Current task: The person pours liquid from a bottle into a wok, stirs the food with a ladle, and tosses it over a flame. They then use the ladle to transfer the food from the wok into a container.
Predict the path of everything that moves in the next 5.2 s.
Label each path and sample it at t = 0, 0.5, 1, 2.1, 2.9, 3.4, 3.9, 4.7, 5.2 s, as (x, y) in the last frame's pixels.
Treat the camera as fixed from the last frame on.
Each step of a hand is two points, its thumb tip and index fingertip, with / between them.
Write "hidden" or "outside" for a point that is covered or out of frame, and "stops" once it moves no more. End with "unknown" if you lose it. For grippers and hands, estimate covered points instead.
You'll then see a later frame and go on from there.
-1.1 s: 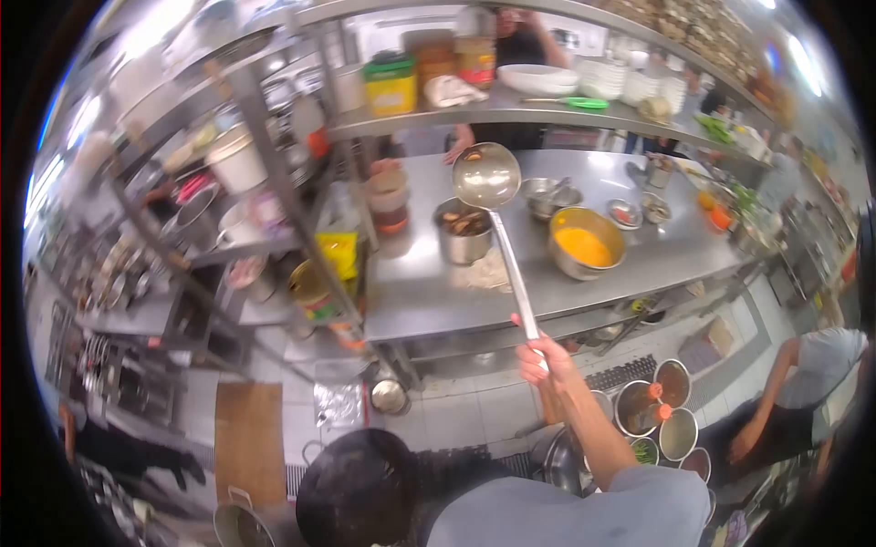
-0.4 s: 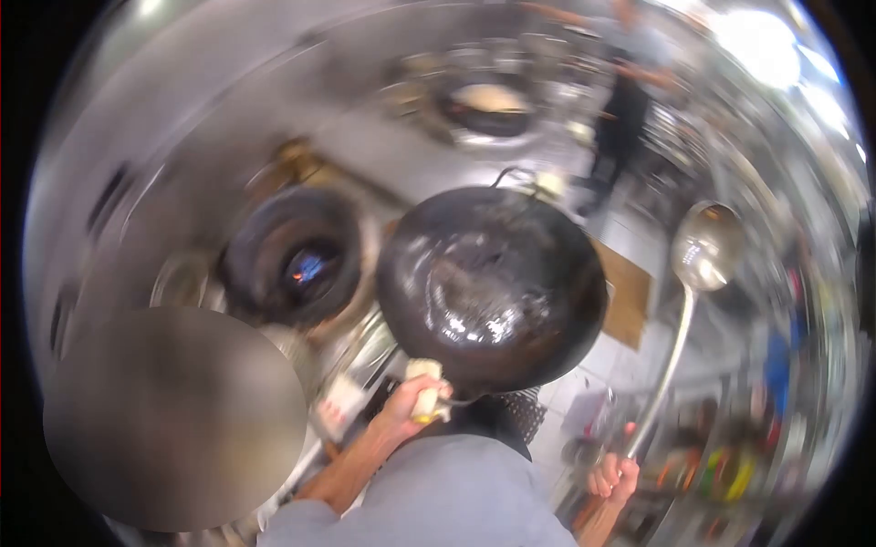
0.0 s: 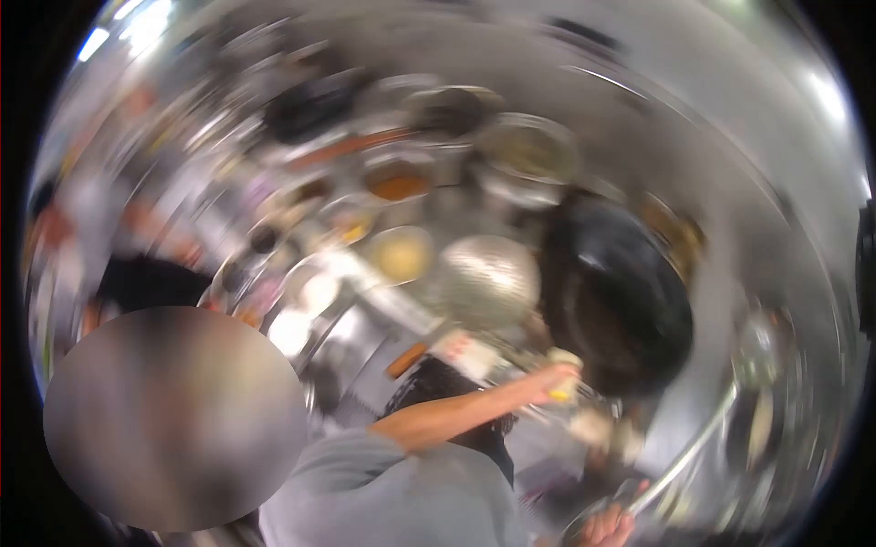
long steel ladle: (714, 421) (401, 343) outside outside outside (192, 504) (557, 545) (622, 503) (677, 470)
black wok: (616, 294) (563, 294) hidden hidden hidden (584, 336) stops
folded pale yellow cloth: (563, 375) (438, 445) outside outside outside outside (325, 543) (444, 477) (536, 424)
left hand: (591, 361)/(590, 363) (444, 425)/(456, 419) outside outside unknown
right hand: (632, 507)/(632, 492) (487, 465)/(485, 451) outside outside outside outside/(237, 540) outside (579, 539)/(590, 521) (613, 519)/(629, 498)

